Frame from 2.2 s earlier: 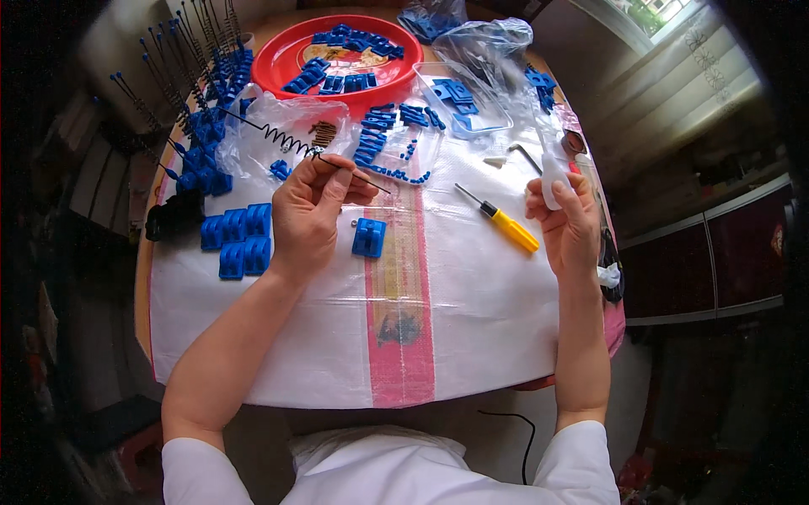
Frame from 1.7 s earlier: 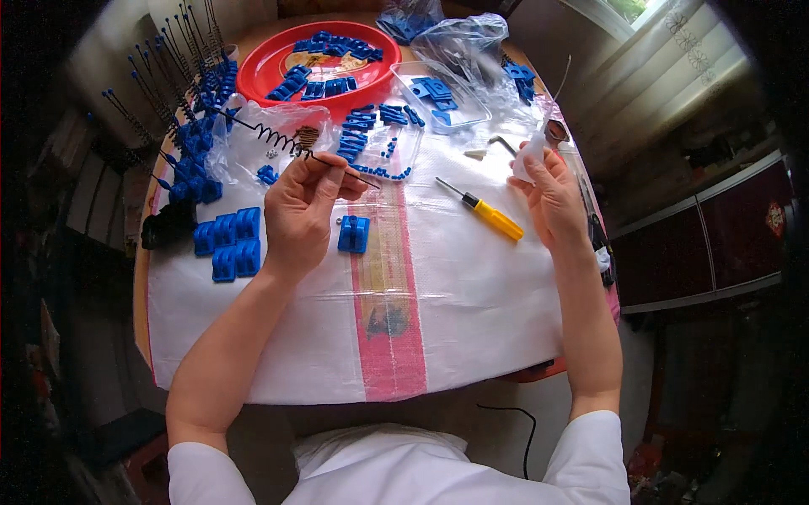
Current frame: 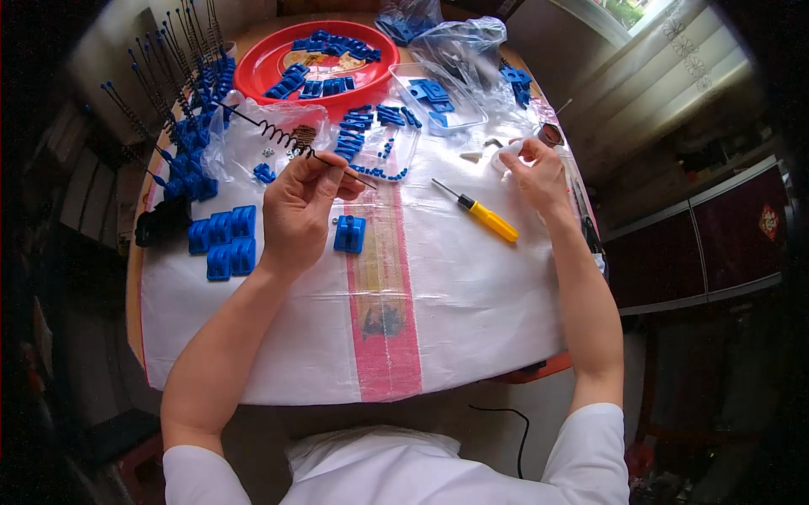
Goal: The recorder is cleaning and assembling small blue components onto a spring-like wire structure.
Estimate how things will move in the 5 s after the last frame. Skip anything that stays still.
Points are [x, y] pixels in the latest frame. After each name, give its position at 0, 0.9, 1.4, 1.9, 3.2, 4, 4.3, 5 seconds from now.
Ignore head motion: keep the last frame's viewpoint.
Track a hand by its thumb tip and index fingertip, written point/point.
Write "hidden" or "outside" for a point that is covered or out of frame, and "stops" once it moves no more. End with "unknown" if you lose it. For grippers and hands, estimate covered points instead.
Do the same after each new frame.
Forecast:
black coiled wire: [286, 139] [288, 140] [289, 138] [282, 139] [294, 136] [299, 129] [302, 124] [301, 96]
left hand: [338, 168]/[348, 168] [339, 170]/[351, 168] [342, 169]/[351, 166] [335, 169]/[344, 167] [342, 172]/[350, 167] [343, 168]/[352, 163] [346, 167]/[355, 163] [341, 149]/[350, 140]
right hand: [505, 155]/[513, 151] [565, 182]/[557, 172] [566, 214]/[565, 192] [572, 243]/[577, 238] [444, 162]/[442, 159] [396, 139]/[394, 136] [396, 137]/[397, 136] [401, 173]/[396, 170]

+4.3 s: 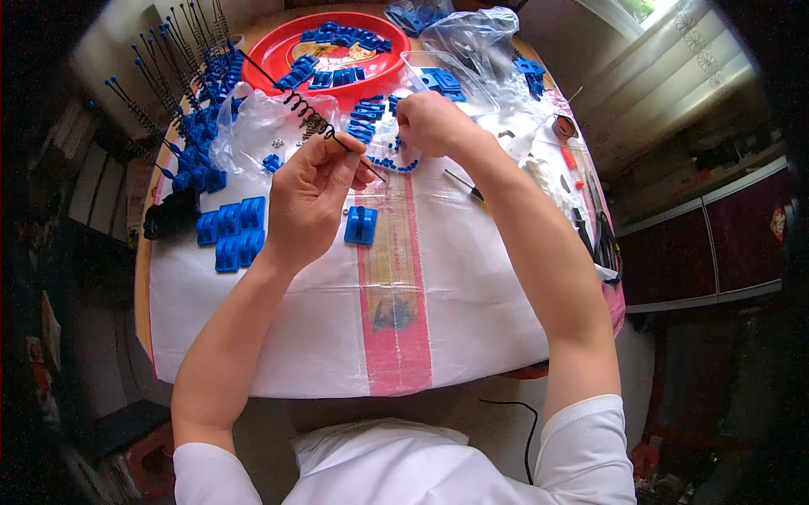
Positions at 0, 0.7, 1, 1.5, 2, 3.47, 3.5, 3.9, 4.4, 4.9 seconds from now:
black coiled wire: [310, 115] [309, 87] [357, 58] [407, 42] [400, 40] [400, 40] [399, 41] [402, 43] [407, 44] [418, 44]
tiny blue end cap: hidden hidden [404, 165] [424, 155] stops
left hand: [355, 157]/[364, 153] [350, 139]/[359, 131] [381, 115]/[392, 112] [421, 110]/[429, 105] [420, 105]/[428, 101] [419, 103]/[427, 100] [418, 103]/[426, 100] [421, 104]/[425, 103] stops
right hand: [408, 128]/[409, 126] [412, 164]/[407, 160] [412, 163]/[405, 157] [438, 154]/[418, 153] [433, 149]/[409, 151] [435, 143]/[406, 141] stops

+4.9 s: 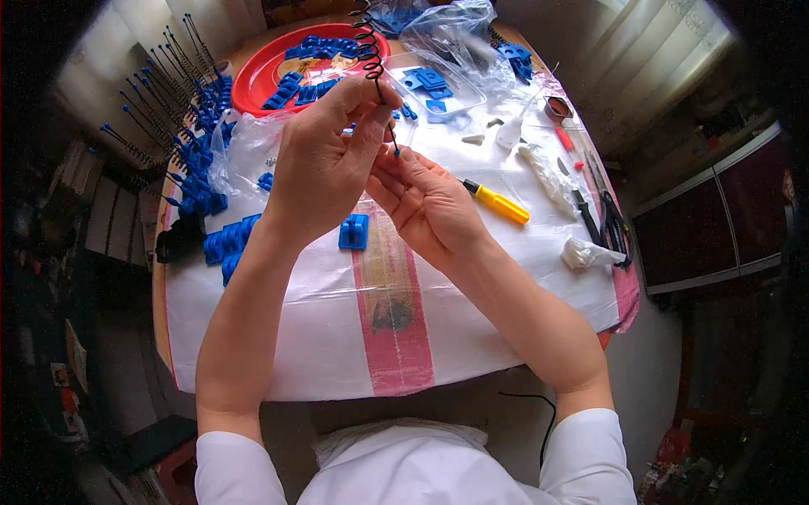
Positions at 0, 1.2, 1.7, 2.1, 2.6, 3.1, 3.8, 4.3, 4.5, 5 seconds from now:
black coiled wire: [370, 50] [374, 52] [371, 52] [357, 50] [328, 43] [360, 50] [383, 56] [376, 55] stops
long crumpled white tissue: [547, 175] [547, 175] [547, 175] [547, 175] [547, 175] [529, 149] [418, 160] [427, 160] [416, 162] [424, 159]
tiny blue end cap: [397, 153] [398, 152] [399, 153] [392, 150] [381, 144] [388, 158] [393, 161] stops
left hand: [387, 110]/[393, 103] [390, 111]/[395, 107] [389, 112]/[395, 109] [374, 112]/[382, 105] [355, 101]/[365, 94] [378, 119]/[383, 115] [394, 123]/[397, 117] [390, 119]/[394, 115] [394, 123]/[394, 117] [389, 117]/[391, 115]
right hand: [409, 146]/[379, 146] [410, 147]/[382, 145] [413, 146]/[386, 145] [406, 150]/[381, 152] [502, 197]/[519, 210] [540, 166]/[540, 158] [450, 178]/[450, 176] [459, 178]/[462, 175] [449, 180]/[452, 178] [455, 179]/[456, 177]

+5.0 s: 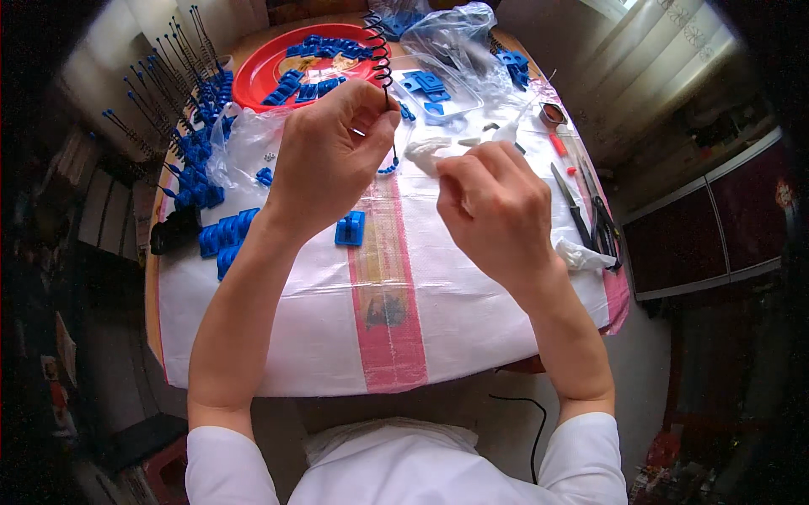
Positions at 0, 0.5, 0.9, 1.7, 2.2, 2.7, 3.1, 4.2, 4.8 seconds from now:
black coiled wire: [380, 57] [386, 57] [394, 58] [376, 56] [326, 73] [268, 138] [275, 133] [343, 90] [352, 90]
long crumpled white tissue: [427, 155] [435, 163] [417, 165] [542, 178] [556, 200] stops
tiny blue end cap: [396, 160] [399, 163] [397, 164] [395, 166] [391, 144] [356, 193] [366, 198] [383, 190] [385, 191]
left hand: [392, 115]/[394, 114] [398, 116]/[395, 117] [402, 119]/[397, 120] [395, 117]/[387, 122] [364, 102]/[361, 108] [325, 171]/[325, 166] [333, 175]/[334, 165] [372, 159]/[369, 161] [378, 163]/[373, 167]
right hand: [453, 178]/[455, 176] [462, 182]/[466, 179] [444, 184]/[447, 183] [551, 170]/[556, 167] [435, 143]/[430, 149] [369, 203]/[364, 189] [375, 204]/[367, 197] [393, 186]/[378, 194] [397, 185]/[383, 194]

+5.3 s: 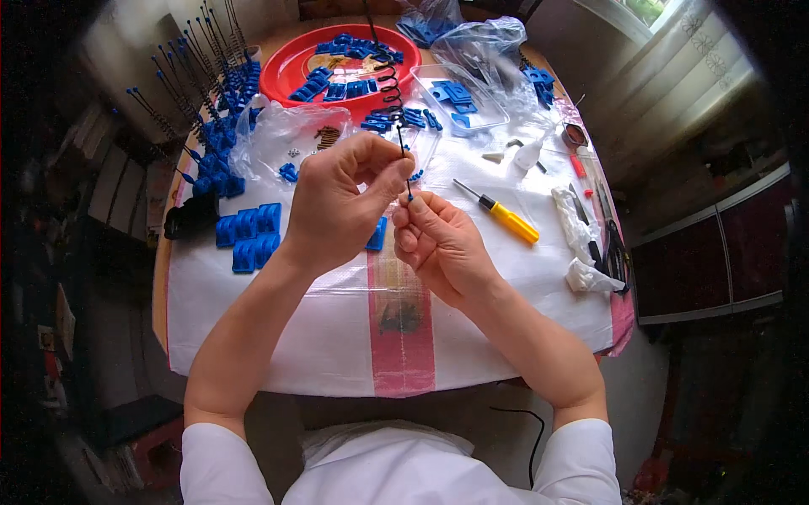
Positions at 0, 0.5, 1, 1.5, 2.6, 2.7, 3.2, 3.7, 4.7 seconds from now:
black coiled wire: [389, 91] [275, 136] [279, 147] [284, 152] [311, 161] [310, 167] [327, 169] [342, 169] [343, 168]
long crumpled white tissue: [574, 221] [574, 221] [574, 221] [574, 221] [574, 221] [576, 213] [584, 180] [481, 202] [437, 239]
tiny blue end cap: [411, 198] [376, 188] [382, 197] [388, 204] [388, 226] [388, 228] [395, 233] [400, 235] hidden
left hand: [405, 167]/[404, 168] [339, 167]/[345, 166] [346, 179]/[353, 178] [351, 189]/[358, 184] [365, 208]/[369, 204] [363, 213]/[367, 211] [372, 217]/[378, 214] [379, 221]/[385, 214] [381, 221]/[386, 216]
right hand: [420, 196]/[406, 203] [433, 185]/[424, 187] [423, 189]/[418, 192] [414, 204]/[409, 206] [453, 174]/[453, 188] [512, 170]/[513, 176] [582, 191]/[588, 184] [463, 213]/[477, 191] [420, 243]/[433, 227]

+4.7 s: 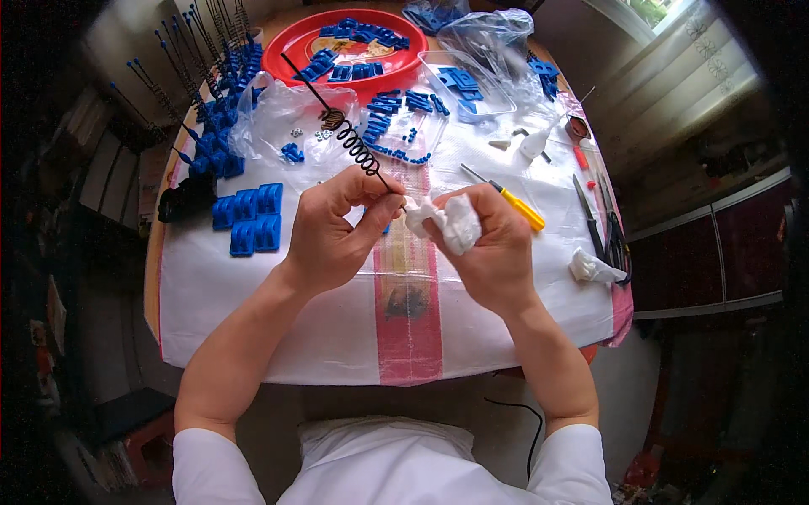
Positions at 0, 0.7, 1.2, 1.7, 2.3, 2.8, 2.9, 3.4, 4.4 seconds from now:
black coiled wire: [353, 145] [354, 148] [355, 145] [376, 155] [330, 133] [304, 119] [304, 118] [314, 122] [303, 133]
long crumpled white tissue: [449, 221] [455, 229] [519, 188] [578, 193] [553, 187] stops
tiny blue end cap: hidden hidden [409, 218] [406, 215] [399, 201] [400, 194] [400, 194] [406, 203] [400, 192]
left hand: [391, 201]/[397, 196] [397, 207]/[396, 196] [391, 202]/[394, 197] [395, 200]/[402, 199] [372, 178]/[381, 172] [355, 163]/[368, 157] [356, 162]/[368, 157] [365, 167]/[377, 167] [355, 161]/[364, 165]
right hand: [430, 225]/[444, 209] [433, 226]/[449, 209] [512, 190]/[522, 177] [590, 202]/[588, 180] [457, 194]/[446, 179] [403, 208]/[406, 194] [404, 209]/[405, 198] [406, 217]/[407, 208] [438, 190]/[431, 202]

